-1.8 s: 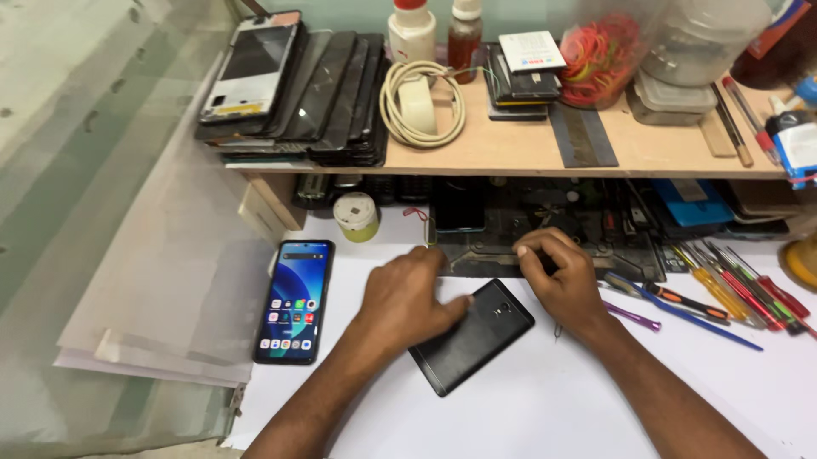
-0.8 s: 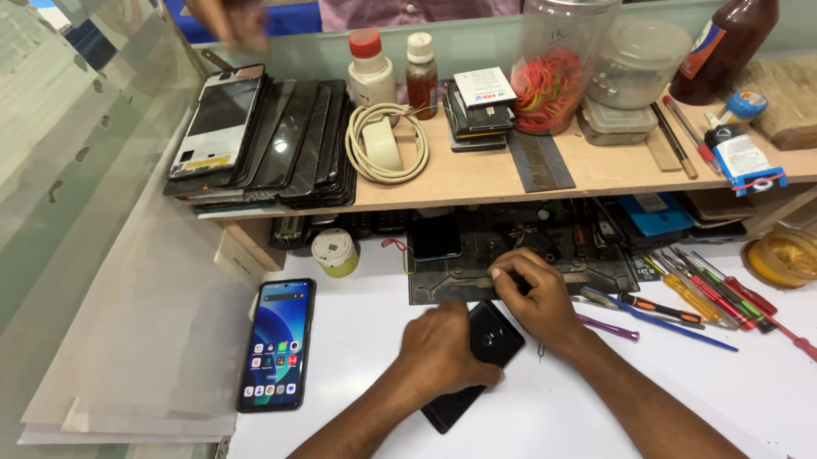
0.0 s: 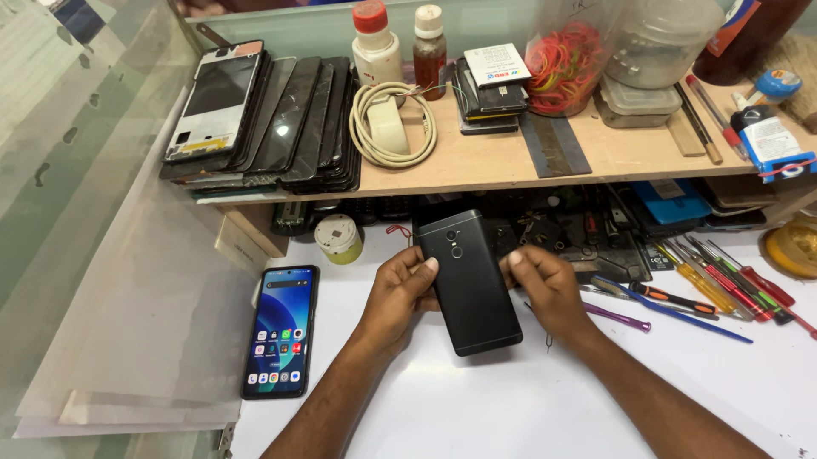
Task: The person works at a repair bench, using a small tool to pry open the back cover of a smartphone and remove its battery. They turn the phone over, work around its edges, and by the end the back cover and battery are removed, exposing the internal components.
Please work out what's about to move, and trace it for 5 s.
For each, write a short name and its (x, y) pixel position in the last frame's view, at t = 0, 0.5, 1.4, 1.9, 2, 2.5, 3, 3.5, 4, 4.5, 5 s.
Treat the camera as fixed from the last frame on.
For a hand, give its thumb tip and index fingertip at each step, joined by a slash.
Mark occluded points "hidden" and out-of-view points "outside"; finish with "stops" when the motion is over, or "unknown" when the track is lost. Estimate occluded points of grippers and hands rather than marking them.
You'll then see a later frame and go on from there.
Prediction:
black smartphone with rear fingerprint sensor: (468, 282) (474, 280) (464, 288) (459, 265) (466, 259) (464, 264) (462, 265) (456, 267) (460, 266) (465, 269) (486, 271)
left hand: (434, 261)/(449, 263) (440, 260)/(454, 256) (465, 284)/(456, 254) (452, 273)/(431, 222) (440, 265)/(416, 212) (408, 248)/(415, 223) (405, 247)/(412, 226) (408, 249)/(411, 230) (420, 258)/(417, 225) (435, 270)/(414, 222) (465, 275)/(460, 242)
right hand: (514, 257)/(501, 271) (504, 278)/(494, 279) (479, 307)/(467, 272) (477, 313)/(477, 249) (475, 308)/(483, 244) (467, 316)/(483, 243) (463, 312)/(480, 241) (459, 293)/(474, 246) (476, 266)/(471, 256) (483, 263)/(475, 252) (507, 256)/(489, 252)

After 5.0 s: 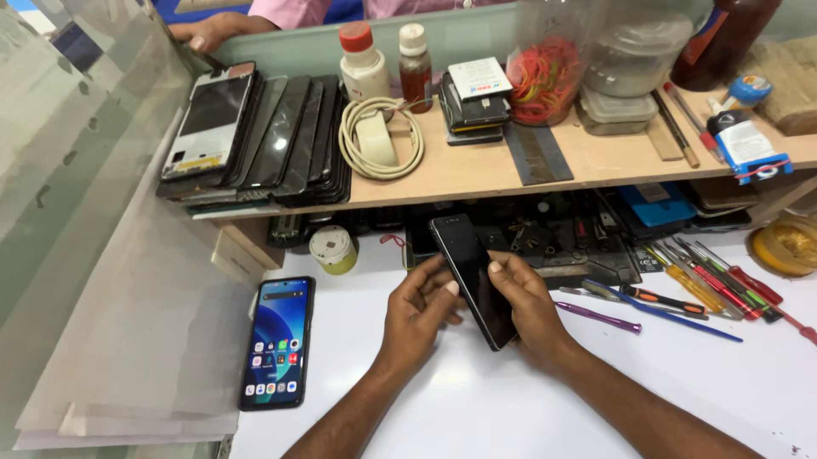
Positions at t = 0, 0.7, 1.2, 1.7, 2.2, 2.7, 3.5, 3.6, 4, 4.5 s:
black smartphone with rear fingerprint sensor: (474, 280) (416, 297) (401, 299) (411, 301) (421, 302) stops
SIM ejector pin with black string: hidden (539, 343) (539, 343) (539, 343) (539, 343) (539, 343) (539, 343) (539, 343) (539, 343) (519, 330)
thin silver metal pry tool: (573, 291) (573, 291) (573, 291) (573, 291) (573, 291) (545, 305) (484, 336) (495, 324) (542, 277) (549, 293)
left hand: (452, 285)/(449, 252) (405, 271)/(423, 257) (407, 267)/(424, 257) (402, 263)/(430, 256) (410, 262)/(438, 255) stops
right hand: (494, 265)/(477, 261) (488, 273)/(491, 283) (583, 299)/(578, 290) (590, 300)/(594, 296) (583, 302)/(584, 291) (575, 297)/(579, 280) (518, 351)/(516, 336) (530, 319)/(528, 303) (570, 282)/(572, 268) (516, 309)/(530, 316)

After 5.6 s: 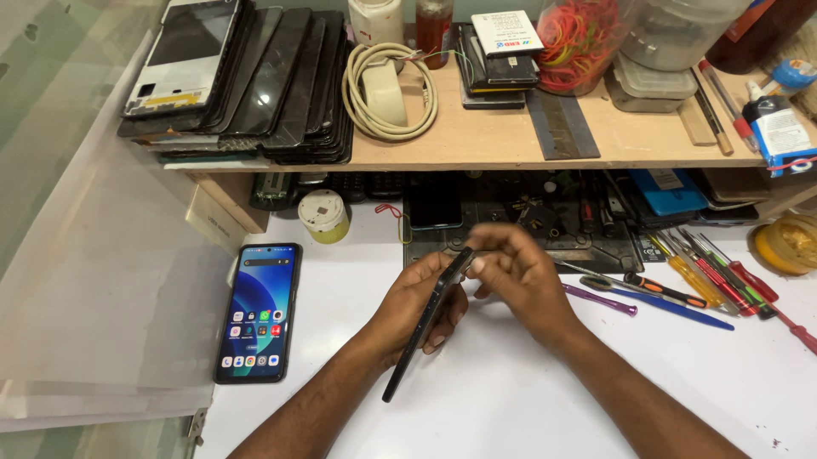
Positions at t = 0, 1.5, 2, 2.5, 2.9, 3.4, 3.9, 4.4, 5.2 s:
black smartphone with rear fingerprint sensor: (429, 321) (449, 282) (449, 283) (449, 283) (448, 285) (469, 285) (480, 279) stops
SIM ejector pin with black string: (472, 259) (495, 261) (491, 262) (495, 262) (494, 262) (502, 254) (511, 247) stops
left hand: (451, 263)/(458, 279) (455, 269)/(446, 248) (456, 269)/(446, 247) (456, 270)/(448, 246) (454, 265)/(447, 247) (462, 269)/(457, 246) (381, 227)/(364, 203) (346, 226)/(319, 198) (336, 221)/(324, 210)
right hand: (482, 267)/(477, 241) (496, 267)/(494, 263) (494, 269)/(487, 263) (496, 269)/(489, 266) (497, 270)/(489, 268) (500, 257)/(500, 260) (509, 249)/(510, 252) stops

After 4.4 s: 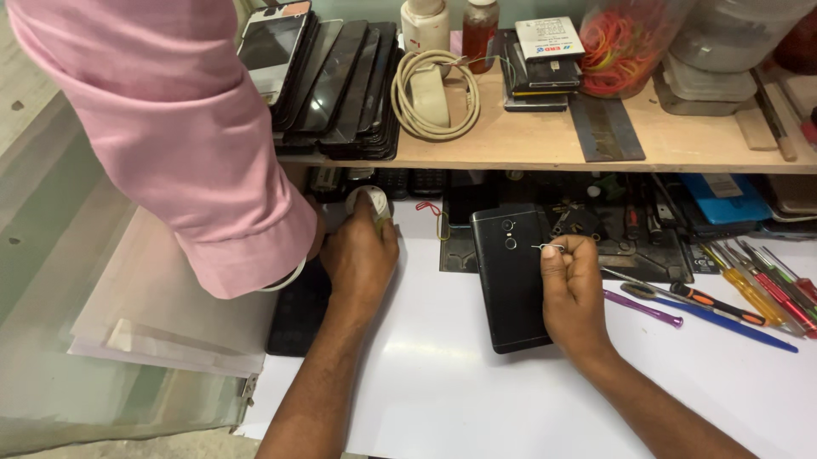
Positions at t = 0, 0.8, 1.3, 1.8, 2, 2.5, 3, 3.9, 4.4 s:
black smartphone with rear fingerprint sensor: (514, 278) (513, 279) (514, 279) (514, 278) (513, 279) (514, 280) (515, 276) (485, 291) (484, 286)
SIM ejector pin with black string: (550, 246) (551, 247) (551, 246) (551, 246) (552, 246) (550, 247) (553, 247) (536, 259) (535, 259)
left hand: (388, 222)/(365, 194) (379, 216)/(368, 206) (368, 208)/(364, 208) (364, 202)/(363, 196) (362, 201)/(363, 190) (361, 206)/(354, 188) (488, 256)/(491, 261) (501, 278)/(502, 255) (505, 278)/(484, 247)
right hand: (546, 249)/(547, 255) (547, 250)/(547, 256) (548, 250)/(548, 255) (549, 249)/(549, 255) (549, 249)/(549, 256) (548, 250)/(548, 255) (550, 249)/(551, 253) (537, 265)/(530, 263) (535, 265)/(530, 263)

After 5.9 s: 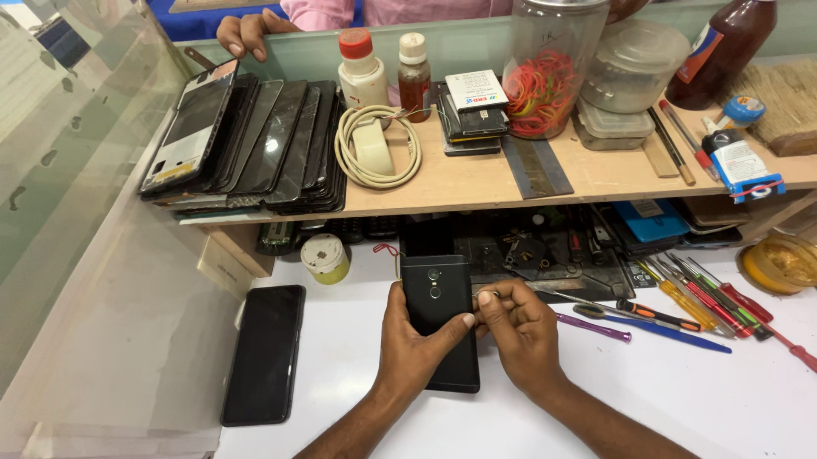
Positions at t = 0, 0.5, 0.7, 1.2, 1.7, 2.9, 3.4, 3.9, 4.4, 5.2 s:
black smartphone with rear fingerprint sensor: (440, 324) (427, 311) (416, 304) (428, 312) (437, 318) (441, 319) (440, 322) (439, 334) (439, 335) (437, 326)
SIM ejector pin with black string: (486, 295) (516, 276) hidden hidden hidden hidden hidden hidden hidden hidden
left hand: (467, 319)/(435, 290) (454, 303)/(423, 284) (440, 294)/(411, 278) (455, 307)/(425, 285) (463, 317)/(429, 288) (465, 321)/(436, 285) (464, 322)/(433, 288) (460, 322)/(451, 296) (460, 323)/(449, 297) (466, 325)/(437, 289)
right hand: (485, 298)/(478, 300) (514, 277)/(507, 280) (511, 270)/(512, 273) (492, 279)/(486, 272) (480, 294)/(471, 295) (483, 286)/(479, 294) (480, 288)/(477, 295) (481, 301)/(479, 281) (481, 307)/(481, 288) (485, 290)/(479, 294)

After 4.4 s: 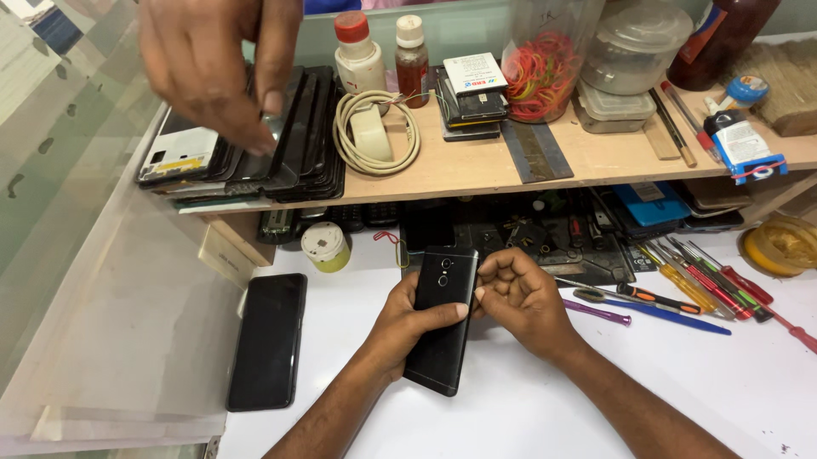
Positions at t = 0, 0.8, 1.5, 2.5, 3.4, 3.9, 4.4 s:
black smartphone with rear fingerprint sensor: (440, 320) (438, 311) (440, 309) (443, 310) (443, 282) (436, 273) (436, 301)
left hand: (461, 307)/(449, 283) (466, 309)/(437, 275) (464, 310)/(433, 277) (466, 313)/(434, 279) (460, 299)/(441, 258) (459, 288)/(436, 255) (463, 304)/(437, 267)
right hand: (481, 292)/(481, 273) (486, 275)/(479, 279) (483, 275)/(475, 279) (487, 279)/(486, 287) (475, 269)/(474, 279) (472, 271)/(472, 272) (478, 280)/(476, 283)

